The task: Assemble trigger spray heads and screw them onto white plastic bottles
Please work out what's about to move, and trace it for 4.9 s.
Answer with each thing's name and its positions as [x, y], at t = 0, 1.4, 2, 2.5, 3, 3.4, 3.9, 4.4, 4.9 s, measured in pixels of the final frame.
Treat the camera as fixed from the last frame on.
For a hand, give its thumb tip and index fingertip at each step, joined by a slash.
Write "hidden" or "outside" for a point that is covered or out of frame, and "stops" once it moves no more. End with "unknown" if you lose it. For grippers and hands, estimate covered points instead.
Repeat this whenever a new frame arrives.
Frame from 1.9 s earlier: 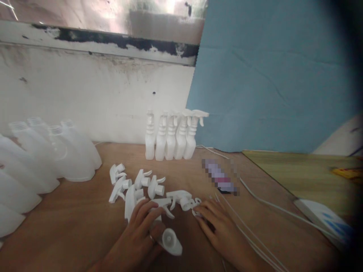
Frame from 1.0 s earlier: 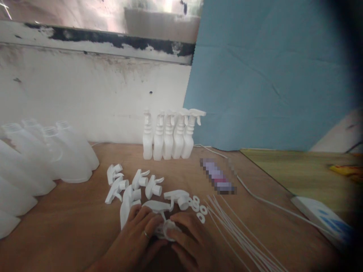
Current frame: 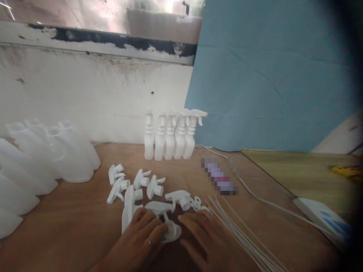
white trigger spray head: [171, 232] [170, 232] [170, 232] [168, 234] [167, 234] [164, 227] [248, 164] [247, 157] [281, 151]
white plastic bottle: [70, 158] [70, 158] [70, 158] [70, 158] [70, 158] [70, 158] [70, 158] [69, 155] [109, 176]
thin white dip tube: hidden [260, 211] [202, 180] [190, 184] [177, 179] [154, 178] [196, 160] [190, 167] [199, 154]
left hand: [162, 237]/[169, 232] [158, 235]/[171, 218] [159, 237]/[171, 218] [160, 236]/[171, 219] [160, 238]/[170, 218] [164, 238]/[164, 205] [79, 151]/[28, 127] [89, 156]/[50, 138] [120, 178]/[127, 159]
right hand: [186, 236]/[179, 220] [266, 180]/[257, 172] [176, 209]/[183, 221] [172, 222]/[175, 230] [170, 224]/[174, 229] [178, 230]/[159, 223] [229, 169]/[231, 156] [235, 160]/[231, 155] [273, 151]/[261, 151]

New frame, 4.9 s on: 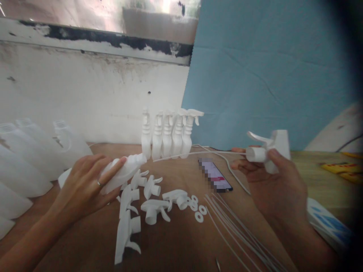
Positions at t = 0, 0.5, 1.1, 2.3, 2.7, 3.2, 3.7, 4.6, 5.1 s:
white trigger spray head: [273, 149] [234, 158] [195, 192] [195, 192] [198, 193] [209, 198] [212, 197] [142, 124] [132, 114]
white plastic bottle: [105, 176] [115, 187] [124, 207] [129, 212] [129, 214] [142, 228] [146, 231] [136, 156] [135, 142]
thin white dip tube: [196, 153] [186, 169] hidden hidden hidden hidden hidden hidden hidden
left hand: [116, 178]/[124, 159] [128, 195]/[138, 172] [146, 225]/[154, 197] [148, 228]/[156, 199] [146, 229]/[156, 202] [153, 245]/[159, 205] [159, 264]/[164, 206] unknown
right hand: [266, 148]/[255, 149] [231, 159]/[219, 160] [185, 206]/[182, 187] [181, 198]/[186, 184] [181, 199]/[185, 186] [197, 229]/[172, 191] [193, 217]/[179, 191] [205, 217]/[193, 212] [206, 218]/[197, 216]

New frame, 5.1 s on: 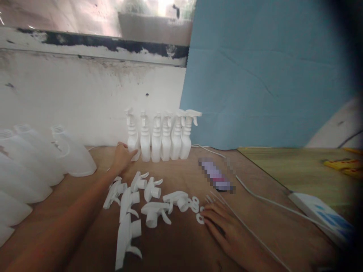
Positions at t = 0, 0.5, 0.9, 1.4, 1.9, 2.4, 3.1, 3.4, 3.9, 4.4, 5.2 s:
white trigger spray head: [126, 238] [126, 238] [125, 241] [161, 254] [171, 232] [170, 234] [170, 236] [170, 236] [170, 238] [169, 235] [167, 234]
small white ring gasket: [200, 218] [200, 218] [200, 218] [197, 223] [182, 224] [170, 229] hidden hidden hidden hidden hidden
left hand: [133, 147]/[129, 145] [134, 166]/[131, 162] [133, 265]/[136, 222] outside/[157, 267] [155, 240]/[165, 238] [156, 244]/[169, 236] [159, 243]/[170, 236] [157, 243]/[171, 238] [158, 243]/[172, 238] [154, 243]/[166, 238] [149, 244]/[166, 220]
right hand: [206, 219]/[197, 218] [204, 224]/[193, 214] [203, 223]/[191, 210] [200, 226]/[193, 221] [186, 232]/[180, 219] [178, 244]/[166, 230] [176, 247]/[169, 232] [175, 242]/[167, 232] [176, 244]/[168, 237] [190, 236]/[178, 222] [213, 200]/[212, 193]

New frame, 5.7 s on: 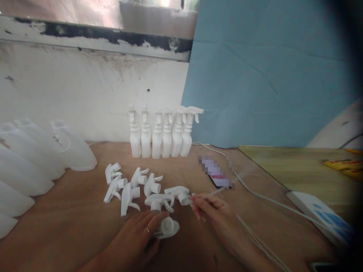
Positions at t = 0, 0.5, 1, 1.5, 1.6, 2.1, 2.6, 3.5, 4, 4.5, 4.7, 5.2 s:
white trigger spray head: [168, 228] [166, 229] [166, 229] [164, 231] [163, 231] [166, 232] [190, 242] [228, 198] [227, 197] [240, 191] [240, 191] [229, 200]
white plastic bottle: [75, 148] [75, 148] [75, 148] [75, 148] [75, 148] [75, 148] [75, 148] [73, 147] [90, 153] [123, 171] [126, 173] [148, 203]
thin white dip tube: [226, 187] [220, 188] [228, 197] [222, 234] [223, 234] [163, 181] [191, 172] [180, 173] [178, 174] [188, 168] [188, 170] [203, 198]
left hand: [150, 236]/[168, 215] [149, 237]/[168, 216] [149, 238]/[167, 215] [152, 237]/[169, 215] [155, 237]/[169, 215] [157, 243]/[163, 215] [133, 222]/[141, 203] [97, 163]/[57, 151] [103, 169]/[78, 153] [113, 186]/[117, 179] [114, 187]/[118, 182] [127, 214]/[135, 206]
right hand: [195, 196]/[192, 201] [168, 214]/[174, 223] [167, 217]/[172, 225] [166, 220]/[172, 231] [165, 220]/[172, 233] [178, 225]/[168, 209] [198, 233]/[190, 223] [219, 200]/[218, 194] [224, 197]/[219, 197] [244, 191]/[242, 194] [243, 191]/[242, 194] [223, 203]/[218, 198]

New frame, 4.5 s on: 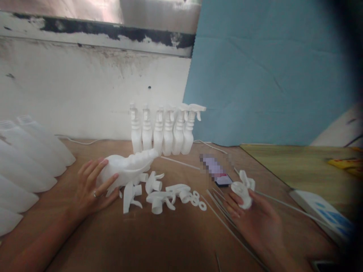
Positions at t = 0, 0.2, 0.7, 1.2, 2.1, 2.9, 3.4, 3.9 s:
white trigger spray head: [243, 190] [242, 190] [231, 199] [219, 210] [213, 207] [203, 202] [203, 204] [203, 211]
white plastic bottle: [125, 169] [128, 171] [150, 202] [157, 223] [152, 205] [146, 207] stops
thin white dip tube: [190, 167] [190, 168] [205, 197] hidden hidden hidden hidden hidden
left hand: [115, 184]/[119, 177] [116, 185]/[120, 181] [129, 212]/[137, 203] [133, 240]/[145, 233] [129, 205]/[117, 181] [135, 199]/[123, 182] stops
right hand: [246, 189]/[245, 192] [246, 190]/[245, 193] [225, 201]/[220, 196] [210, 218]/[200, 211] [204, 212]/[200, 214] [195, 206]/[191, 195] [194, 208]/[193, 196] [192, 207]/[192, 201]

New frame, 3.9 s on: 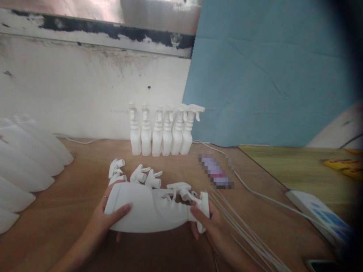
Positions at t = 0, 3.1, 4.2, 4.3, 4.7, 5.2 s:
white trigger spray head: [201, 210] [33, 112] [117, 110] [121, 110] stops
white trigger spray head: [116, 166] [116, 166] [116, 166] [116, 166] [116, 165] [106, 161]
white plastic bottle: [145, 209] [87, 142] [123, 140] stops
left hand: [134, 199]/[122, 181] [103, 158]/[86, 155] unknown
right hand: [191, 207]/[190, 201] [195, 211]/[189, 232] [192, 212]/[190, 231] [194, 211]/[191, 227] [198, 206]/[193, 205] [199, 204]/[192, 193]

